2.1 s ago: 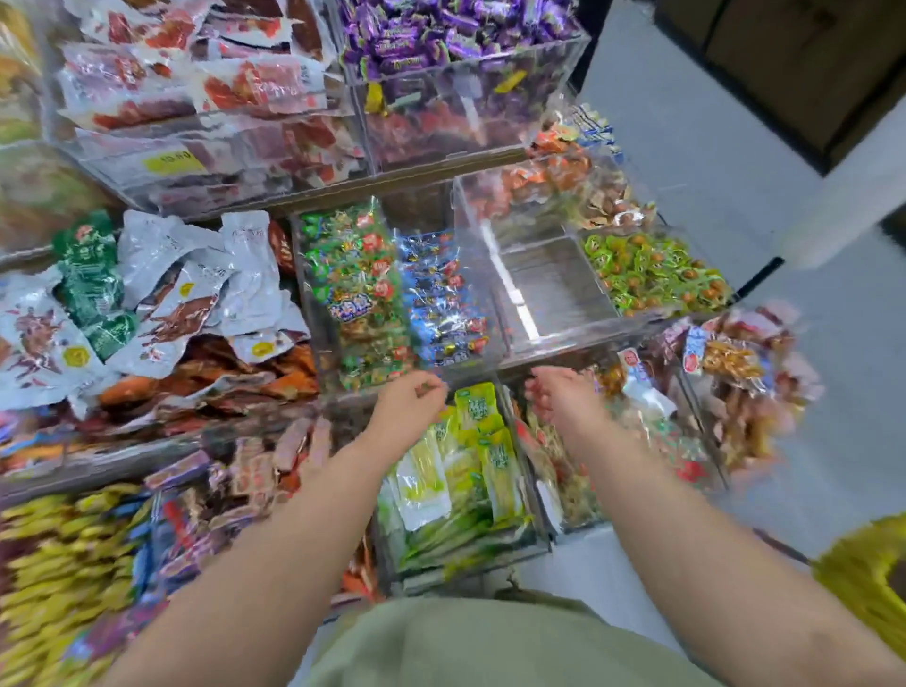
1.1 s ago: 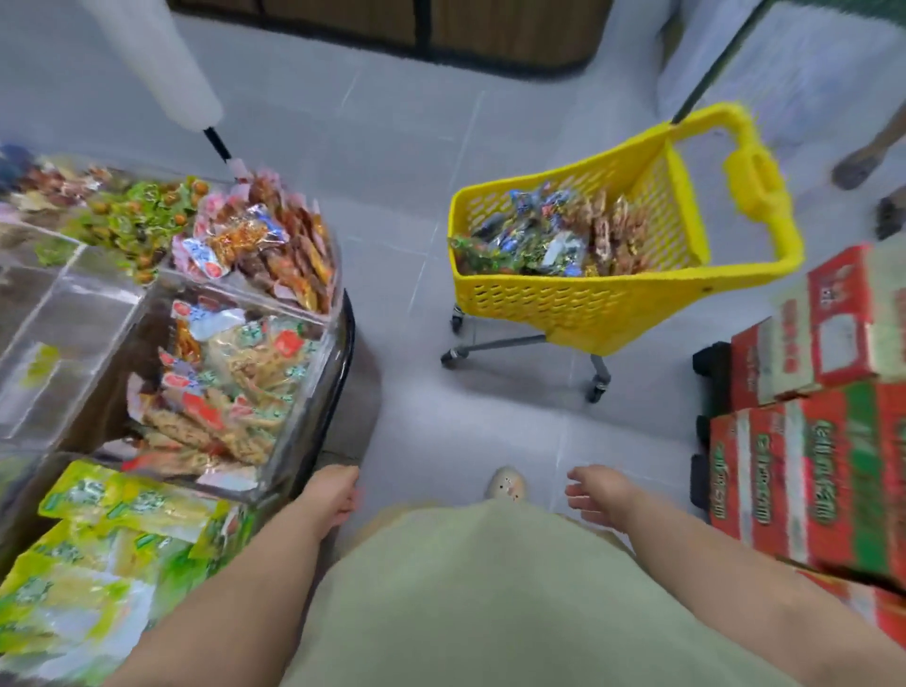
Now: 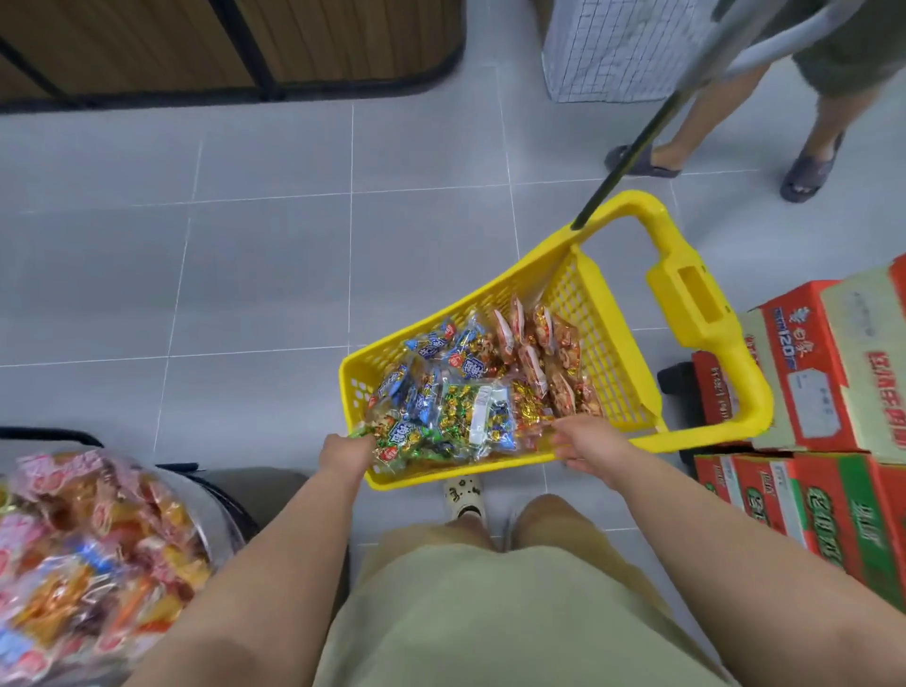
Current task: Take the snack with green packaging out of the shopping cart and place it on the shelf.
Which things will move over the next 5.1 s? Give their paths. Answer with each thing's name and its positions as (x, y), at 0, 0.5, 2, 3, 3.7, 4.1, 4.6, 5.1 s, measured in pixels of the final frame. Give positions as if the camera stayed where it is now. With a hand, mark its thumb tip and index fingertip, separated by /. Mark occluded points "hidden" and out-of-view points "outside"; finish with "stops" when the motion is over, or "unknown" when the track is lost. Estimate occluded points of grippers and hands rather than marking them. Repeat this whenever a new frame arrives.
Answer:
green snack packet: hidden hidden hidden (400, 434) (291, 629) outside outside outside
green snack packet: (398, 436) (390, 431) (501, 391) (526, 400) (361, 499) outside outside outside
green snack packet: (474, 416) (470, 415) (496, 407) (522, 414) (368, 507) outside outside outside
left hand: (369, 445)/(360, 456) (387, 438)/(380, 435) (470, 384)/(485, 386) (418, 446)/(415, 453) (286, 664)/(274, 654) outside outside outside
right hand: (556, 425)/(553, 430) (507, 402)/(505, 409) (519, 365)/(525, 355) (525, 392)/(526, 383) (365, 496)/(356, 509) outside outside outside

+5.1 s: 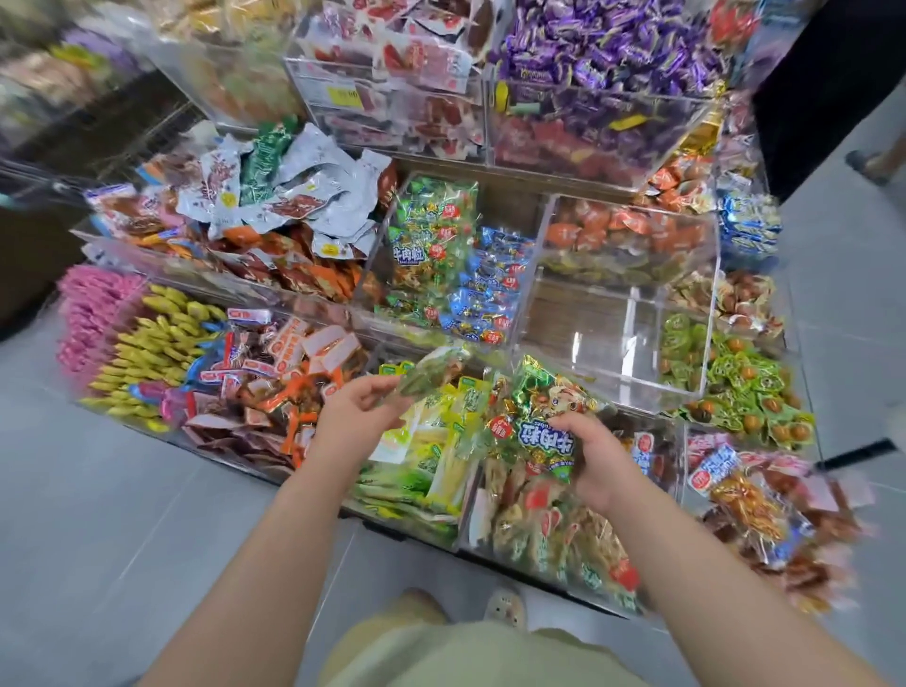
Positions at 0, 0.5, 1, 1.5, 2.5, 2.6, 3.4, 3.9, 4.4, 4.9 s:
green snack packet: (432, 373) (395, 310) (423, 216) (425, 222) (431, 215) (431, 215) (431, 215) hidden hidden hidden
green snack packet: (541, 421) (514, 372) (506, 352) (509, 357) (508, 355) (508, 351) (505, 316) (508, 310) (501, 302) (502, 316)
green snack packet: (524, 426) (499, 382) (486, 360) (488, 363) (491, 356) (490, 354) (486, 319) (473, 244) (399, 238) (412, 295)
left hand: (409, 399)/(403, 385) (362, 302)/(363, 313) (432, 241)/(444, 249) (426, 302)/(464, 234) (423, 297)/(485, 231) (422, 297)/(486, 234) (499, 270)/(485, 270) (450, 243)/(437, 227) (430, 192)/(417, 190) (444, 297)/(448, 264)
right hand: (539, 424)/(542, 420) (511, 377)/(513, 373) (499, 356)/(508, 358) (500, 359)/(503, 360) (499, 354)/(513, 356) (502, 351)/(513, 352) (497, 318)/(503, 324) (519, 304)/(522, 305) (497, 316)/(520, 303) (495, 320)/(531, 324)

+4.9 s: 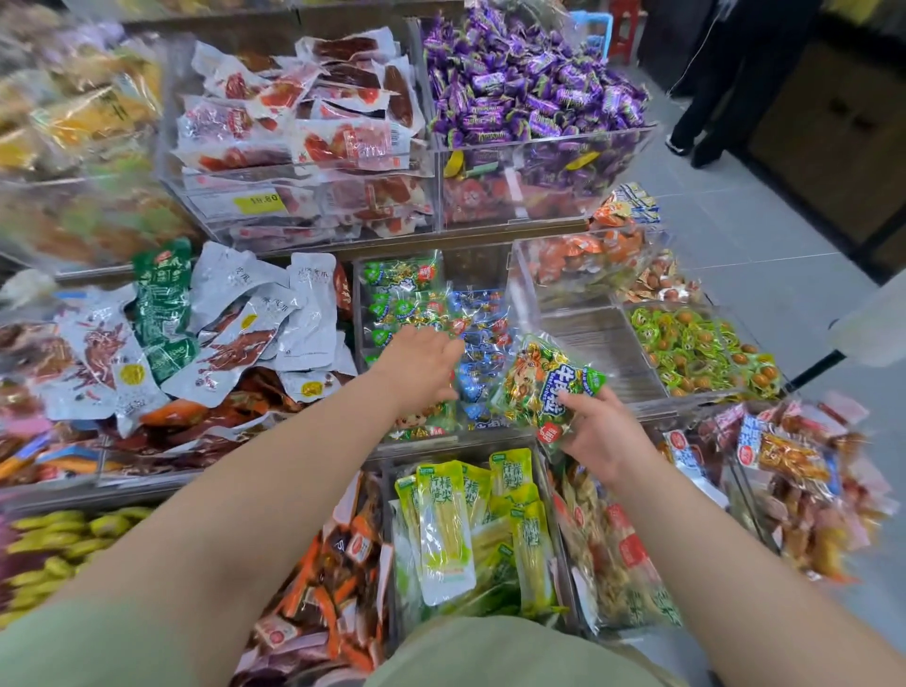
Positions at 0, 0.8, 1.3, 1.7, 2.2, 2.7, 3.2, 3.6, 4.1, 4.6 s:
green snack packet: (546, 388) (506, 378) (414, 399) (411, 387) (410, 393) (415, 401) stops
green snack packet: (418, 397) (418, 382) (410, 346) (410, 346) (410, 346) hidden hidden hidden hidden hidden
left hand: (463, 387)/(449, 349) (411, 335)/(439, 302) (377, 386)/(383, 369) (396, 405)/(366, 403) (397, 412)/(369, 401) (447, 416)/(420, 309) (443, 415)/(421, 309) (444, 418)/(423, 308) (470, 359)/(438, 314) (631, 606)/(640, 631)
right hand: (550, 397)/(569, 382) (522, 353)/(535, 340) (395, 397)/(394, 372) (426, 409)/(417, 383) (422, 409)/(418, 382) (469, 316)/(481, 315) (440, 283)/(451, 287) (433, 278)/(437, 291) (522, 339)/(516, 342) (752, 658)/(757, 670)

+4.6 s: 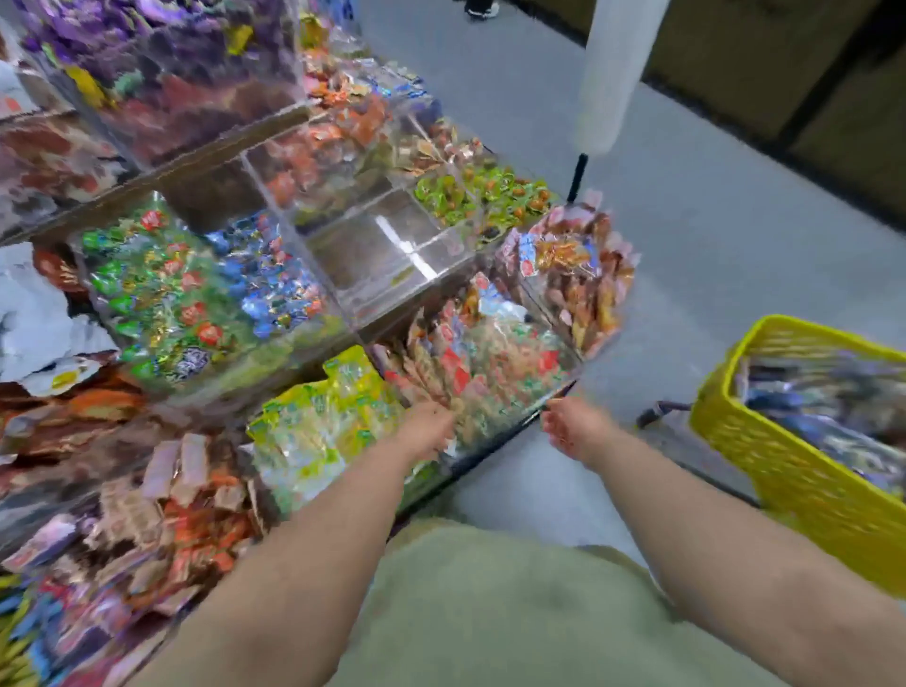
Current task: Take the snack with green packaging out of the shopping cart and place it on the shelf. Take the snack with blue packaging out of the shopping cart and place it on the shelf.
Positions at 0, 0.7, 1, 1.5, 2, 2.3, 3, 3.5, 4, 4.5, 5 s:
blue snack packet: hidden (856, 453) (856, 453) (856, 453) (852, 447) (879, 437) (771, 397) (796, 396) (806, 388) (766, 393) (722, 372)
blue snack packet: hidden (887, 403) (887, 403) (887, 403) (887, 403) (887, 403) (894, 419) (900, 432) (803, 383) (752, 387) (711, 364)
blue snack packet: hidden (863, 368) (863, 368) (863, 368) (863, 368) (863, 368) (863, 368) (863, 368) (863, 368) (860, 376) (824, 343)
left hand: (449, 417)/(453, 430) (632, 490)/(636, 512) (693, 427)/(697, 439) (731, 368)/(737, 371) (788, 397)/(796, 404) (843, 404)/(810, 413) (772, 393)/(773, 389) (806, 388)/(787, 392) (822, 373)/(799, 376) (770, 375)/(759, 383) (731, 346)/(709, 359)
right hand: (547, 407)/(546, 412) (844, 682)/(852, 683) (890, 642)/(898, 639) outside (857, 454)/(859, 466) (895, 444)/outside unknown

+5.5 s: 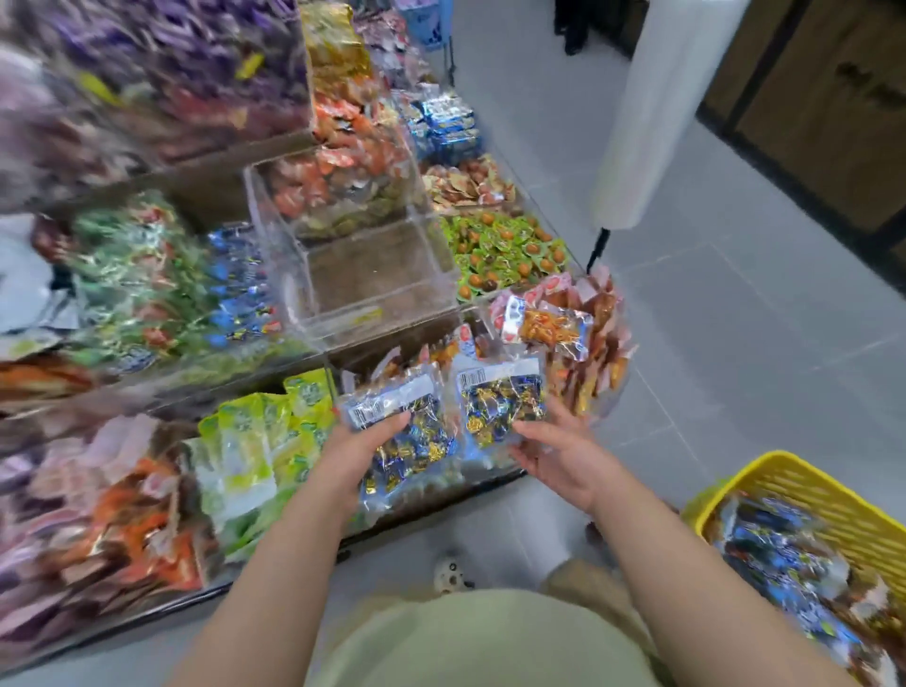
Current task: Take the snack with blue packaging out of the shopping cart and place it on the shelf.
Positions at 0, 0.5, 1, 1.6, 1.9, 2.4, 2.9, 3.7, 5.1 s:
blue snack packet: (403, 450) (222, 459) hidden hidden hidden (70, 316) (103, 294) (86, 281) (151, 303)
blue snack packet: (401, 433) (203, 447) (140, 358) (65, 318) (48, 304) (37, 291) (80, 273) (64, 261) (115, 246)
blue snack packet: (500, 404) (309, 336) (191, 356) (70, 345) (96, 346) (206, 217) (224, 224) (220, 216) (130, 177)
left hand: (418, 410)/(388, 404) (201, 417)/(210, 432) (164, 352)/(194, 359) (82, 346)/(81, 315) (5, 299)/(79, 300) outside (26, 233)/(44, 259) (35, 229)/(69, 246) (60, 217)/(112, 270)
right hand: (510, 431)/(531, 386) (329, 363)/(319, 330) (274, 311)/(190, 326) (21, 301)/(116, 313) (82, 287)/(119, 306) (171, 193)/(206, 167) (212, 219)/(216, 200) (245, 233)/(208, 208) (152, 243)/(124, 222)

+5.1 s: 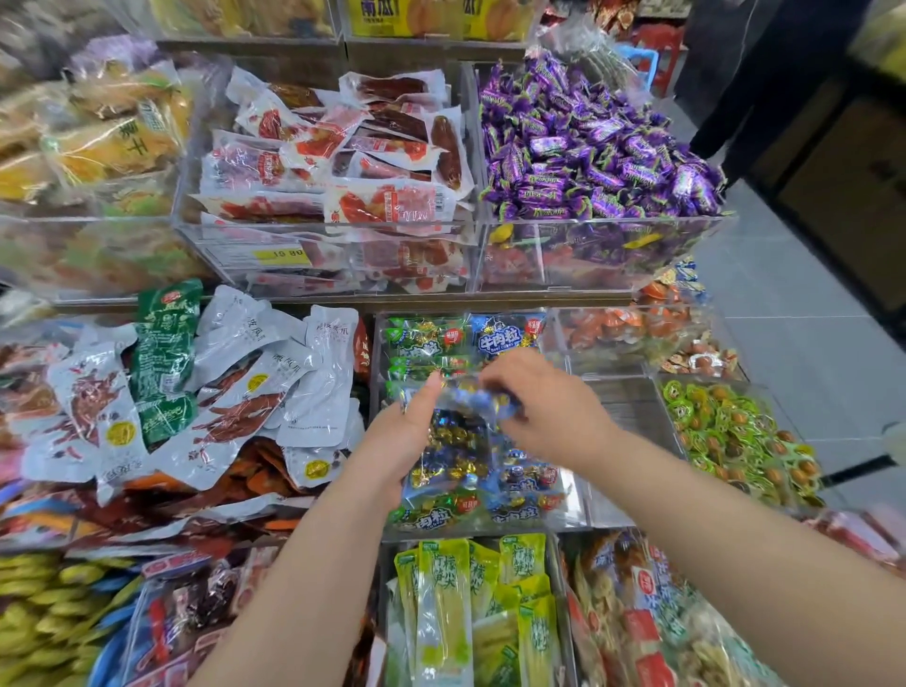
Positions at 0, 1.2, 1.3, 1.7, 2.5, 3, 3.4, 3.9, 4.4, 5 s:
blue snack packet: (449, 450) (401, 426) (401, 423) (404, 427) (430, 411) (454, 403) (522, 335) (508, 354) (510, 355) (521, 384)
blue snack packet: (462, 398) (502, 344) (498, 345) (490, 348) (504, 337) (508, 335) hidden hidden hidden hidden
left hand: (429, 361)/(405, 392) (385, 379)/(355, 385) (386, 379)/(355, 385) (386, 381)/(353, 385) (404, 371)/(388, 374) (433, 396)/(416, 381) (486, 406)/(448, 359) (489, 426)/(442, 352) (488, 424)/(445, 353) (539, 452)/(549, 449)
right hand: (504, 408)/(482, 377) (531, 322)/(524, 306) (527, 321)/(517, 308) (501, 359)/(495, 321) (492, 344)/(478, 329) (481, 465)/(461, 395) (545, 343)/(560, 341) (515, 365)/(503, 306) (474, 378)/(488, 322) (565, 433)/(547, 416)

